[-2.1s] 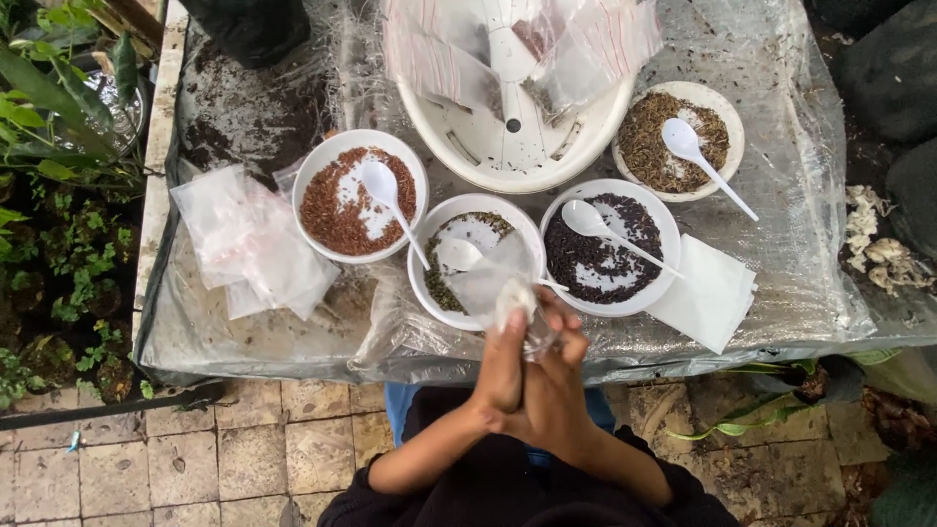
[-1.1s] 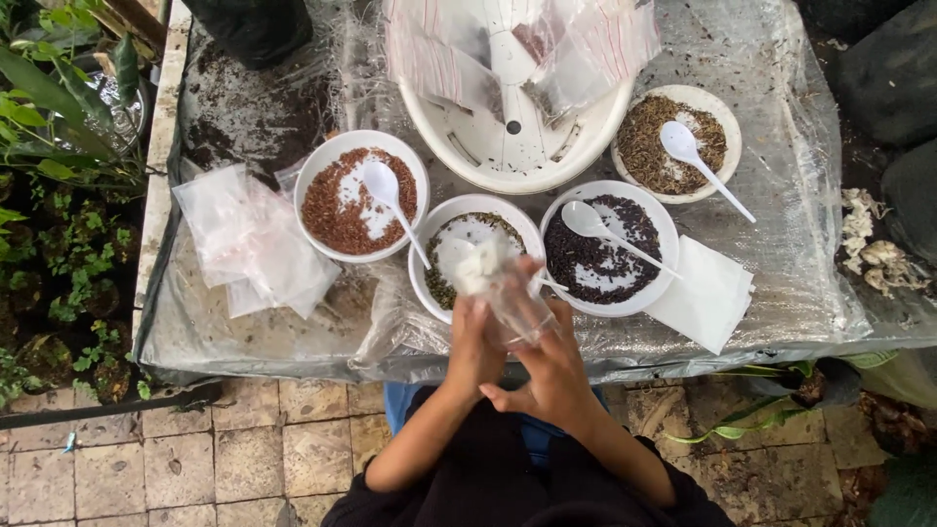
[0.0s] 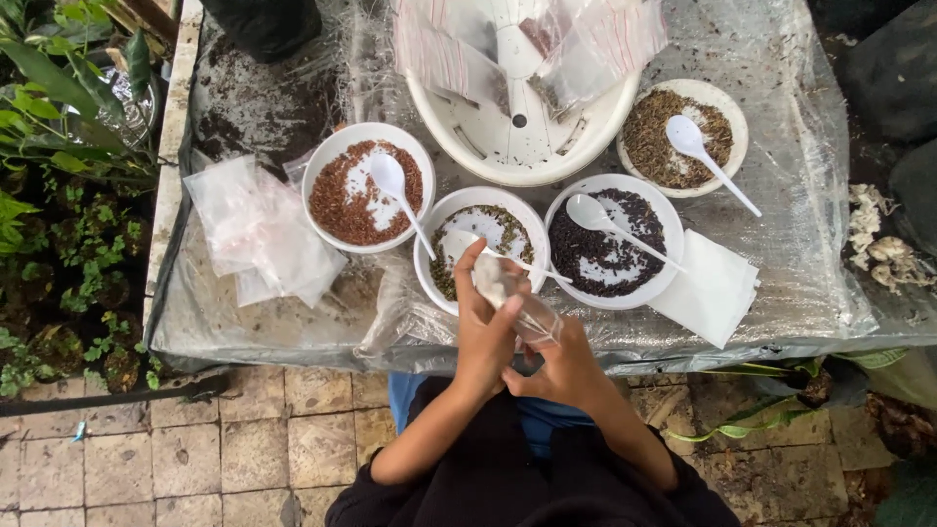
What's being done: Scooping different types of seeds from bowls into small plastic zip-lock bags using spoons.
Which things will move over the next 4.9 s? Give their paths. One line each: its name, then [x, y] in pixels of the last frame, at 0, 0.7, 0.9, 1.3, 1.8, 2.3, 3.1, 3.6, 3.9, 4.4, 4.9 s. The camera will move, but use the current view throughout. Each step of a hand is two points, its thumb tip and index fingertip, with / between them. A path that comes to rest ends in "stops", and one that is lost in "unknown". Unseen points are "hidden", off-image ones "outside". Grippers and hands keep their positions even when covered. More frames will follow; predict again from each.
crumpled white tissue: [492, 281] [492, 303] [472, 310] [471, 318] [659, 298] [739, 255] stops
small clear zip-lock bag: [512, 300] [482, 307] [469, 311] [466, 324] [373, 318] [456, 321] [536, 298] [510, 236] [503, 233] [511, 237] [536, 241]
white plastic spoon: [612, 228] [612, 228] [612, 228] [612, 228] [612, 228] [612, 228] [612, 228] [611, 232] [644, 222] [615, 255] [624, 252]
left hand: [523, 296]/[484, 246] [488, 289]/[490, 251] [446, 282]/[454, 241] [443, 294]/[454, 248] [318, 309]/[335, 255] [422, 316]/[437, 272] [576, 337]/[577, 287] [542, 269]/[520, 202] [537, 262]/[515, 199] [538, 265]/[518, 204] [568, 265]/[554, 205]
right hand: [503, 371]/[508, 305] [522, 404]/[484, 348] [489, 412]/[483, 356] [511, 379]/[478, 380] [730, 405]/[675, 368] [720, 306]/[733, 289] [566, 306]/[554, 306] [636, 255]/[645, 246] [684, 248]/[686, 241] [642, 283]/[642, 274] [655, 281]/[649, 266]

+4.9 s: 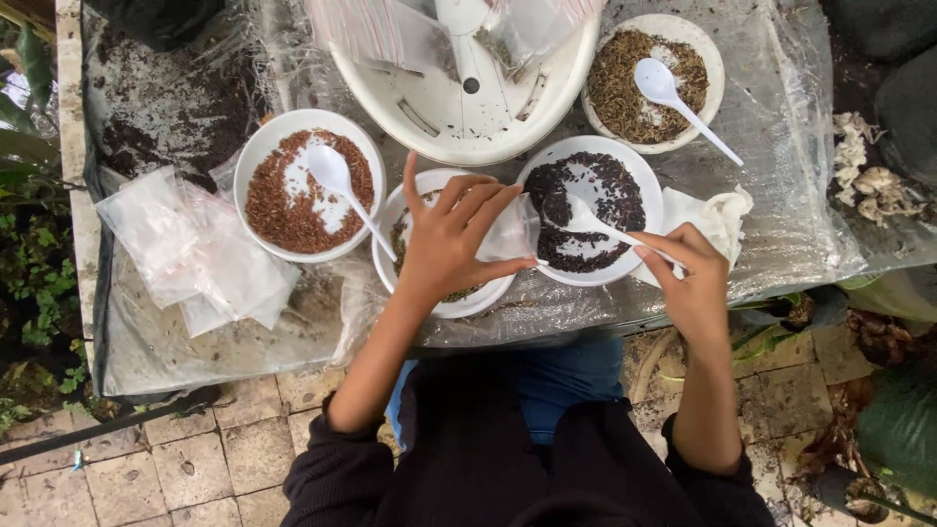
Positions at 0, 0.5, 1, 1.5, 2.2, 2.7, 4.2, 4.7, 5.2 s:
small clear zip-lock bag: [505, 231] [554, 215] [562, 207] [528, 205] [545, 202] [484, 232] [557, 197] [591, 192] [571, 196]
white plastic spoon: [605, 228] [645, 232] [654, 226] [626, 215] [626, 215] [626, 215] [649, 200] [665, 196] [639, 206]
left hand: [544, 253]/[520, 188] [593, 249]/[566, 177] [595, 242]/[575, 167] [472, 164]/[554, 158] [552, 271]/[535, 179] [432, 222]/[497, 152] [594, 241]/[569, 153] [628, 230]/[608, 149] [578, 176]/[589, 119]
right hand: [641, 249]/[633, 234] [679, 253]/[678, 230] [694, 257]/[689, 239] [644, 241]/[662, 214] [580, 239]/[569, 246] [600, 240]/[613, 226] [665, 222]/[669, 212] [685, 212]/[692, 212] [662, 230]/[663, 219]

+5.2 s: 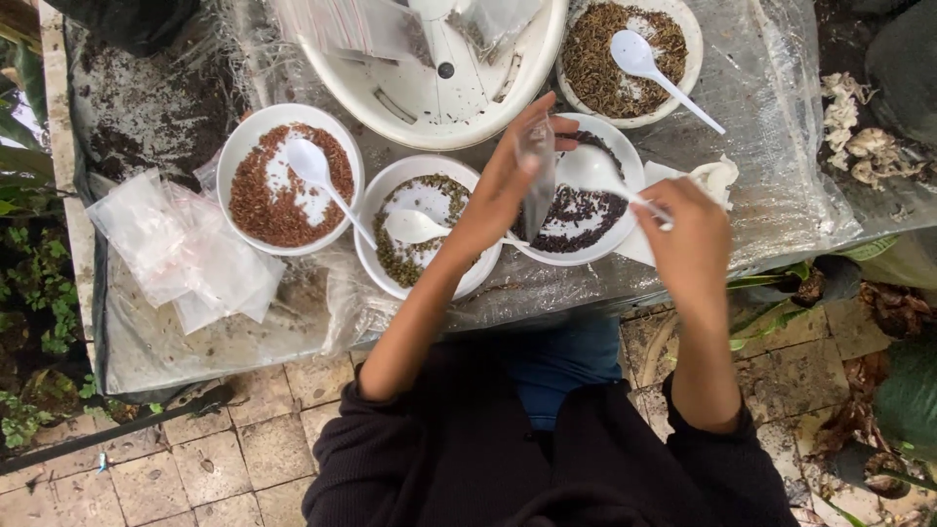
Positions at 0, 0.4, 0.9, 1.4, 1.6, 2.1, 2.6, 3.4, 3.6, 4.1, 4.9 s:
small clear zip-lock bag: [534, 176] [517, 185] [532, 184] [500, 227] [511, 245] [508, 251] [513, 251] [524, 243] [519, 252] [511, 262] outside
white plastic spoon: [612, 183] [573, 201] stops
left hand: [538, 154]/[548, 96] [455, 145]/[559, 103] [535, 230]/[528, 205] [511, 264]/[499, 264] [524, 288]/[504, 288] [505, 281]/[499, 294] [520, 284]/[505, 308] [506, 284]/[493, 299] [515, 303]/[514, 271] [487, 300]/[449, 317] [285, 338]/[324, 357]
right hand: [640, 207]/[640, 196] [552, 234]/[560, 236] [554, 223]/[556, 224] [526, 264]/[514, 286] [524, 270]/[503, 272] [522, 287]/[504, 293] [531, 286]/[516, 292] [547, 283]/[527, 257] [537, 287]/[515, 278] [520, 304]/[516, 318] outside

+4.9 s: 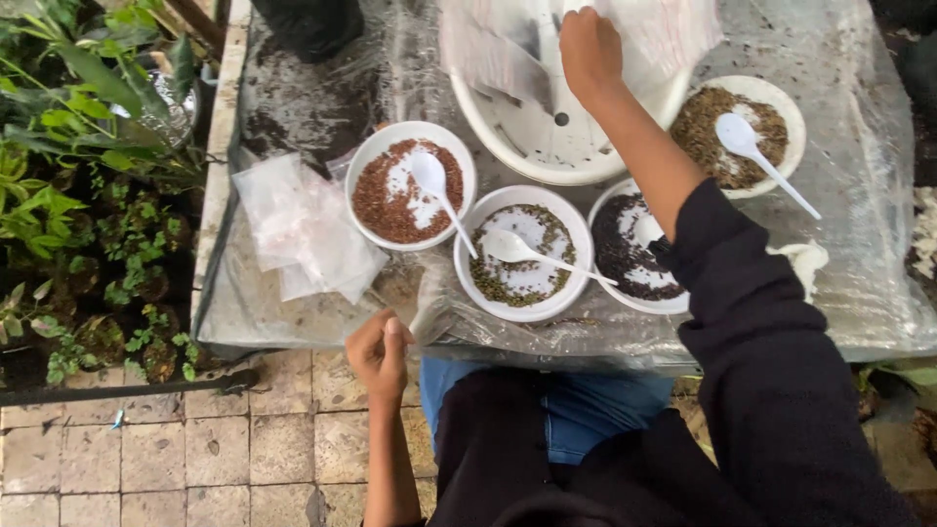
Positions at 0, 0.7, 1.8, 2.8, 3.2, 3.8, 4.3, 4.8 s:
small clear zip-lock bag: hidden hidden [479, 266] [524, 273] [618, 245] [619, 255] [557, 288] [530, 290]
small clear zip-lock bag: hidden hidden [458, 273] [474, 271] [192, 253] [276, 212] stops
left hand: [391, 319]/[413, 347] [351, 282]/[341, 284] [438, 284]/[436, 287] [457, 288]/[473, 311] [227, 273]/[217, 284] [286, 238]/[288, 261] [553, 338]/[544, 318] [546, 301]/[569, 263]
right hand: [597, 53]/[578, 48] [590, 202]/[601, 209] [591, 321]/[580, 275] [575, 292]/[559, 300] [660, 284]/[651, 292] [663, 291]/[651, 309] [612, 311]/[602, 330] [562, 338]/[559, 321]

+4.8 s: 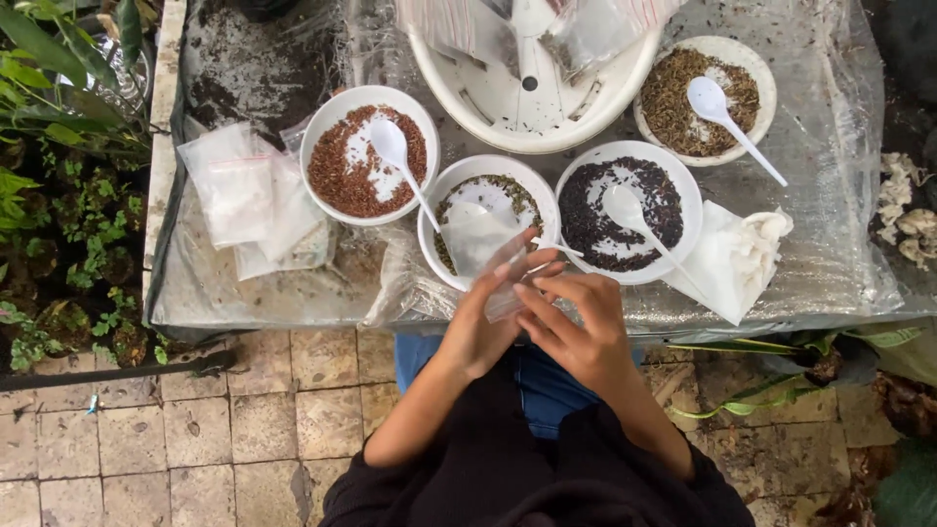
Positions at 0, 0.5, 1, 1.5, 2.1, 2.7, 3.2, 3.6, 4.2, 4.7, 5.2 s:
crumpled white tissue: [757, 244] [757, 244] [757, 244] [757, 244] [752, 241] [634, 253] [495, 256] [500, 227] [470, 242] [462, 236] [484, 203]
small clear zip-lock bag: [490, 256] [504, 272] [514, 259] [513, 234] [417, 211] [433, 212] [461, 213] [484, 209] [495, 259] [496, 261] [507, 236]
left hand: [505, 267]/[532, 229] [527, 284]/[528, 235] [545, 280]/[557, 230] [540, 252]/[525, 196] [405, 214]/[436, 184] [422, 211]/[444, 178] [467, 218]/[501, 197] [511, 228]/[530, 202] [500, 237]/[506, 197] [478, 236]/[481, 190] [480, 235]/[459, 167]
right hand: [523, 305]/[518, 287] [525, 309]/[534, 319] [545, 292]/[546, 305] [545, 276]/[541, 284] [721, 262]/[757, 232] [645, 263]/[653, 244] [497, 343]/[485, 282] [471, 338]/[489, 257] [483, 338]/[489, 259] [486, 314]/[470, 302] [483, 310]/[484, 245]

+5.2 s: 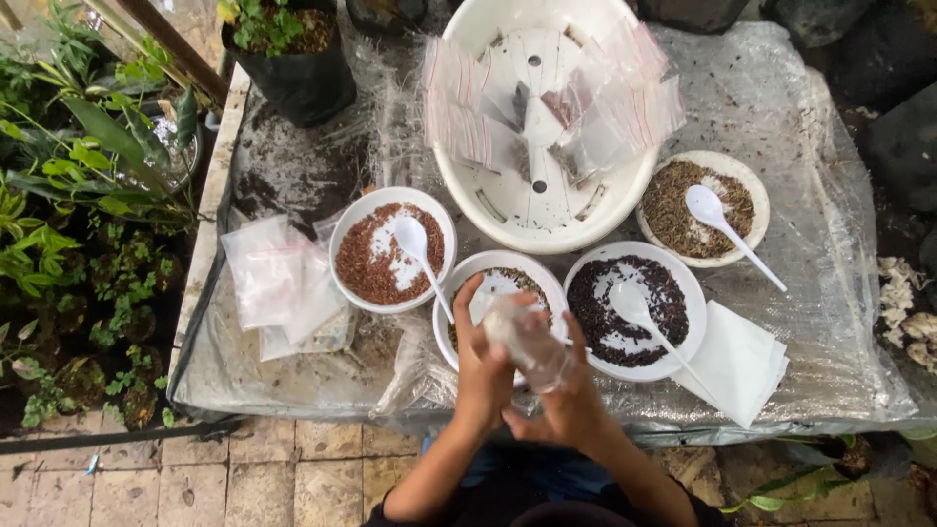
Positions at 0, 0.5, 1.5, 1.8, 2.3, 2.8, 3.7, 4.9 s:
crumpled white tissue: [505, 322] [490, 331] [786, 366] [792, 345] [801, 356] stops
small clear zip-lock bag: [524, 343] [513, 357] [479, 341] [493, 338] [556, 361] [596, 346] [570, 310] [565, 315]
white plastic spoon: [725, 225] [725, 225] [725, 225] [725, 225] [725, 225] [725, 225] [729, 226] [761, 231]
left hand: [501, 351]/[481, 276] [517, 331]/[481, 280] [431, 319]/[473, 281] [434, 310]/[480, 277] [509, 329]/[541, 297] [646, 394]/[635, 337] [595, 344]/[552, 257] [589, 351]/[564, 278]
right hand: [500, 413]/[502, 347] [521, 446]/[501, 361] [786, 364]/[804, 355] [774, 365]/[824, 339] [598, 381]/[603, 370] [618, 367]/[625, 388] [754, 261]/[759, 251] [791, 253]/[794, 232]

